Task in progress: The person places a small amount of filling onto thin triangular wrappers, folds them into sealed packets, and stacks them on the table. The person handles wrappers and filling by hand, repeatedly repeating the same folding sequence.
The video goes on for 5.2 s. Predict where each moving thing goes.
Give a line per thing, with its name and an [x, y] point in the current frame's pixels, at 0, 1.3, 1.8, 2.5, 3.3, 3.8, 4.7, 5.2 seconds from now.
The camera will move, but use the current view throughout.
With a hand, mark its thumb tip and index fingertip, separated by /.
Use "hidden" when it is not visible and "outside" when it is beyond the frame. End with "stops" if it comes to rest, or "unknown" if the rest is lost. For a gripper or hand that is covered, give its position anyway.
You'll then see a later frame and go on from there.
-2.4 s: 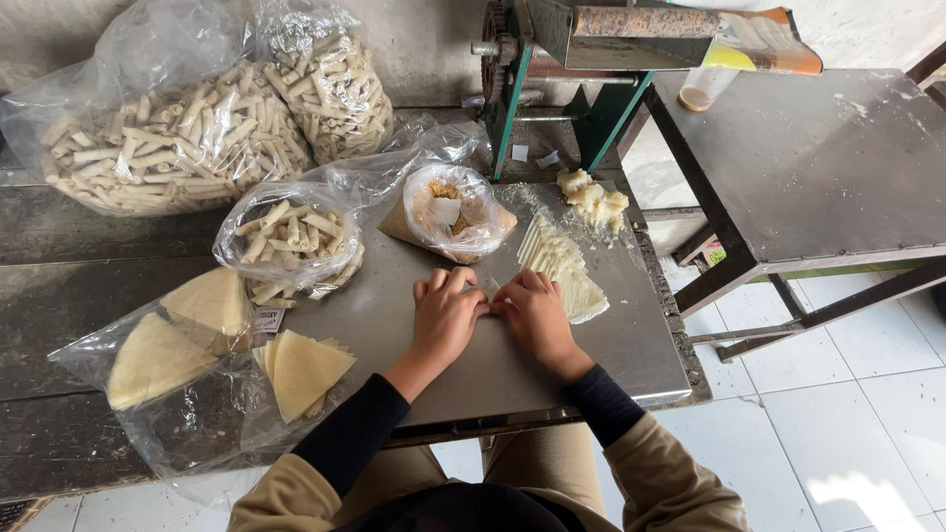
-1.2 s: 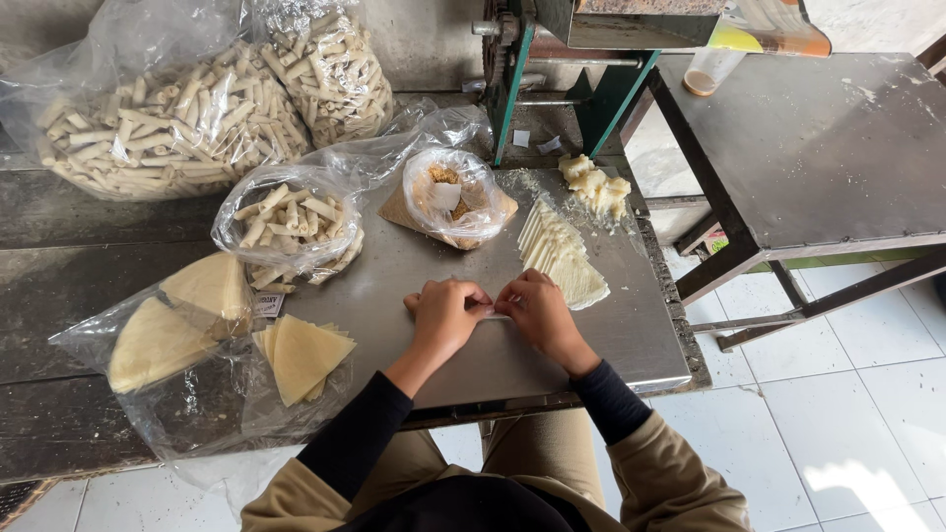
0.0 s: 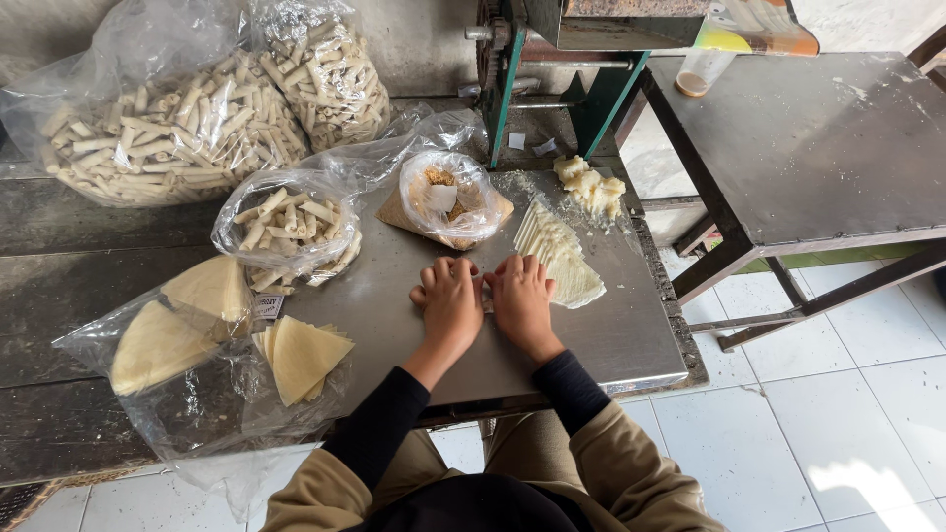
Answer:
small clear bag of rolled snacks: [288, 231] [320, 226] [314, 222] [279, 227] stops
small white scoop: [440, 198] [440, 198] [440, 198] [440, 198] [440, 198] [440, 198] [457, 199] [498, 275]
thin triangular wrapper: hidden hidden hidden hidden [593, 236] [497, 298] [499, 302] [500, 305]
left hand: [478, 281]/[471, 274] [265, 198]/[262, 189] [243, 166]/[234, 145] [391, 254]/[373, 232] [531, 300]/[538, 291] [478, 296]/[472, 307] [477, 303]/[470, 300] [473, 307]/[467, 303]
right hand: [492, 275]/[503, 271] [368, 203]/[378, 164] [352, 188]/[367, 140] [557, 239]/[558, 226] [612, 231]/[610, 222] [470, 201]/[484, 186] [460, 190]/[458, 181] [505, 268]/[499, 260]

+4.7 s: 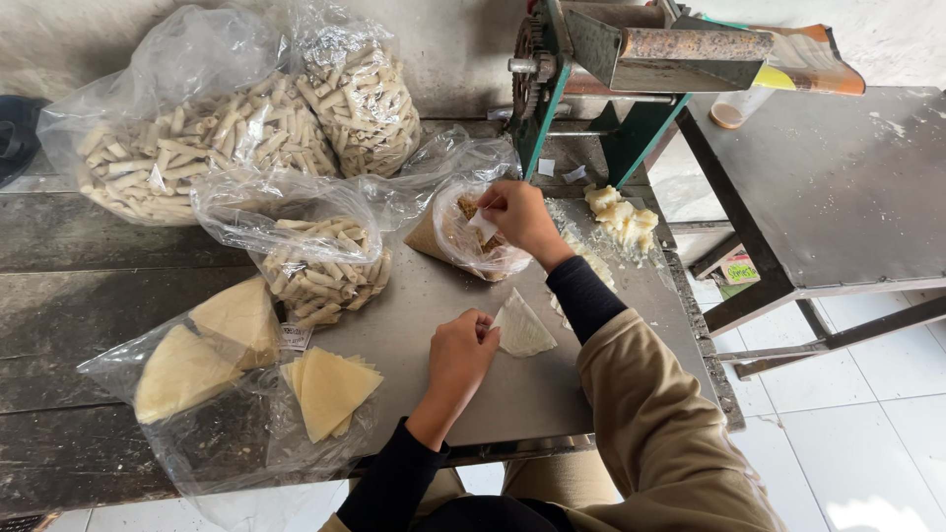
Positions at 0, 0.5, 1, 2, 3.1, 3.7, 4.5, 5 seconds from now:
small white scoop: [483, 223] [522, 302] [509, 328] [471, 225] stops
thin triangular wrapper: [520, 328] [521, 332] [510, 327] [516, 323] [508, 317] [507, 312] [512, 325] [510, 329]
left hand: [498, 329]/[491, 325] [494, 333]/[488, 327] [491, 333]/[487, 325] [513, 342]/[511, 334] [505, 332]/[499, 328] [504, 319]/[498, 318] [503, 327]/[500, 324] [500, 331]/[489, 321]
right hand: [483, 212]/[482, 202] [527, 294]/[522, 285] [531, 339]/[515, 321] [534, 336]/[539, 330] [516, 333]/[520, 325] [514, 319]/[522, 313] stops

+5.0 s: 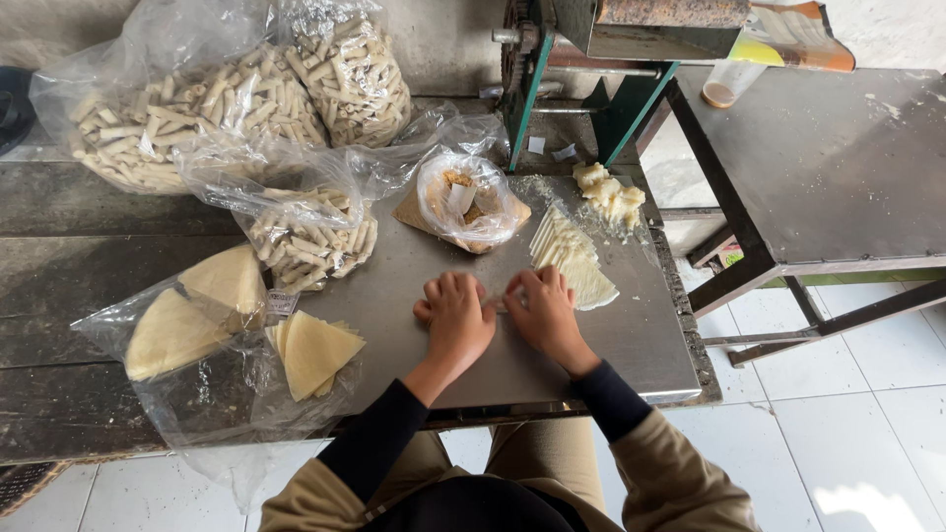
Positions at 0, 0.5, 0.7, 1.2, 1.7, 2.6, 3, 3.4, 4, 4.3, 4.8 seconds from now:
small white scoop: [460, 198] [460, 198] [460, 198] [460, 198] [460, 198] [460, 202] [471, 200] [503, 195] [496, 312] [485, 274] [466, 206]
thin triangular wrapper: [500, 307] [500, 281] [445, 231] hidden hidden hidden hidden hidden hidden hidden hidden
thin triangular wrapper: hidden hidden hidden hidden [566, 284] [497, 314] stops
left hand: [490, 308]/[479, 299] [499, 286]/[486, 278] [441, 228]/[427, 230] [300, 191]/[249, 176] [549, 297]/[551, 286] [485, 285]/[475, 288] [483, 310]/[476, 307] [479, 310]/[471, 305] [471, 323]/[471, 320] [480, 319]/[475, 315] [485, 330]/[483, 320]
right hand: [507, 300]/[513, 292] [517, 267]/[532, 256] [549, 306]/[563, 289] [559, 311]/[564, 299] [574, 285]/[573, 279] [468, 194]/[478, 181] [473, 200]/[476, 193] [513, 190]/[516, 189] [509, 321]/[514, 311] [528, 301]/[533, 297] [516, 291]/[522, 280]

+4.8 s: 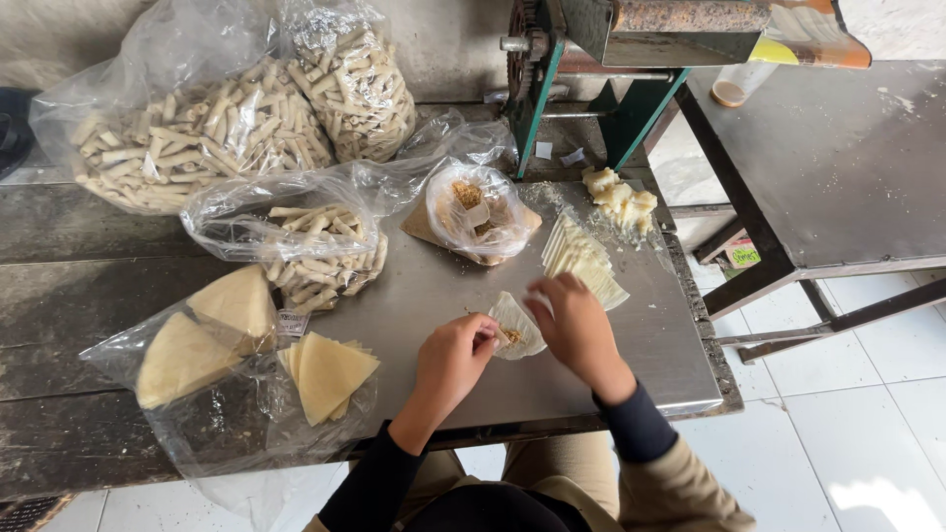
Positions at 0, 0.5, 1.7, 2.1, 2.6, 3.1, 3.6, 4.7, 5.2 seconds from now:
thin triangular wrapper: [513, 328] [507, 324] [503, 319] [501, 316] [501, 314] [508, 327] [504, 299] hidden hidden
thin triangular wrapper: hidden hidden hidden hidden hidden hidden hidden [576, 281] [536, 299]
left hand: [496, 340]/[494, 330] [494, 358]/[495, 342] [499, 326]/[491, 323] [496, 322]/[488, 319] [499, 317]/[487, 313] [497, 326]/[492, 324] [496, 274]/[486, 271] [537, 301]/[549, 293] [515, 284]/[521, 293]
right hand: [527, 299]/[532, 289] [510, 353]/[516, 335] [508, 326]/[516, 319] [508, 320]/[518, 316] [508, 314]/[518, 309] [516, 324]/[520, 316] [509, 261]/[522, 256] [578, 282]/[581, 278] [539, 269]/[537, 266]

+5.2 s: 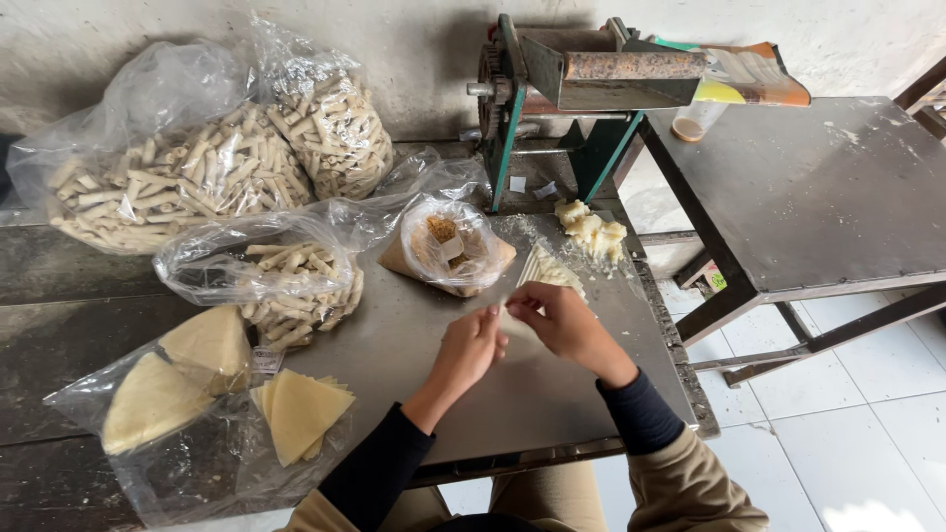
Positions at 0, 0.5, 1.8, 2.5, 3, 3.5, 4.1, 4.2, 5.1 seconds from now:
small white scoop: [451, 248] [453, 238] [466, 236] [500, 335] [473, 296] [441, 251] stops
thin triangular wrapper: [516, 328] [513, 347] [507, 346] [502, 352] [499, 351] [504, 349] [497, 346] [497, 342] [492, 337]
left hand: [495, 314]/[502, 322] [499, 349]/[488, 330] [486, 357]/[480, 331] [476, 356]/[471, 334] [476, 355]/[471, 335] [489, 351]/[483, 331] [492, 360]/[487, 339] [492, 358]/[488, 339] [485, 375]/[478, 355]
right hand: [517, 299]/[515, 296] [456, 240]/[459, 234] [471, 232]/[471, 228] [505, 329]/[503, 324] [535, 350]/[515, 336] [499, 275]/[501, 261] [505, 370]/[509, 353] [504, 372]/[501, 355] [493, 355]/[490, 350]

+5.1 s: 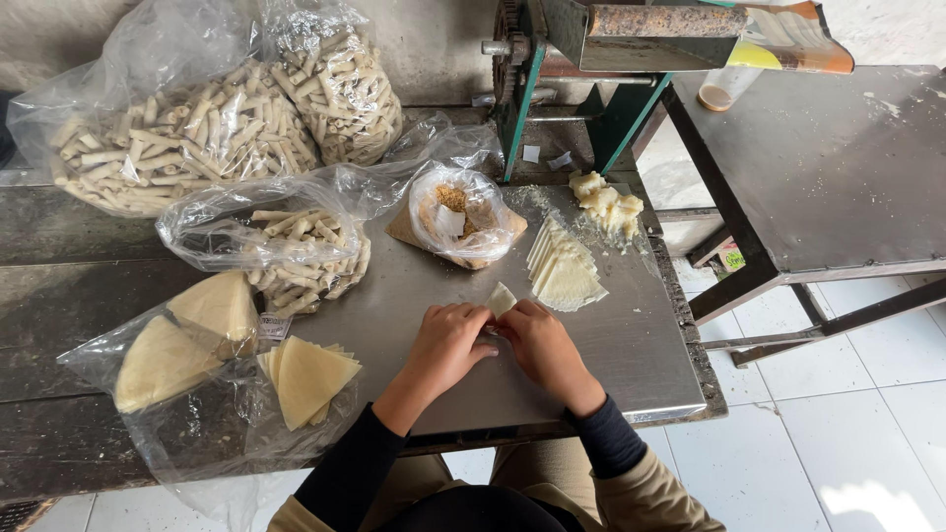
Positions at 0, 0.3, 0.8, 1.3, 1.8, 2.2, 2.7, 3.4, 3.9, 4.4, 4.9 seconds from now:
thin triangular wrapper: [500, 310] [501, 310] [501, 310] [501, 313] [500, 305] [503, 306] [502, 303] [505, 298] [377, 193] hidden hidden
thin triangular wrapper: hidden hidden hidden hidden hidden hidden hidden hidden hidden [598, 254] [512, 314]
left hand: [492, 348]/[485, 328] [489, 325]/[485, 328] [493, 321]/[493, 320] [497, 315]/[489, 309] [496, 307]/[488, 303] [498, 305]/[493, 303] [499, 305]/[494, 302] [497, 279]/[487, 278] [372, 206]/[357, 205] [328, 232]/[275, 180] [498, 324]/[477, 310]
right hand: [500, 328]/[498, 323] [504, 334]/[502, 324] [506, 325]/[510, 319] [506, 314]/[513, 309] [507, 307]/[514, 303] [510, 307]/[513, 300] [511, 308]/[511, 300] [515, 260]/[525, 254] [557, 284]/[561, 279] [618, 237]/[616, 235] [502, 241]/[501, 240]

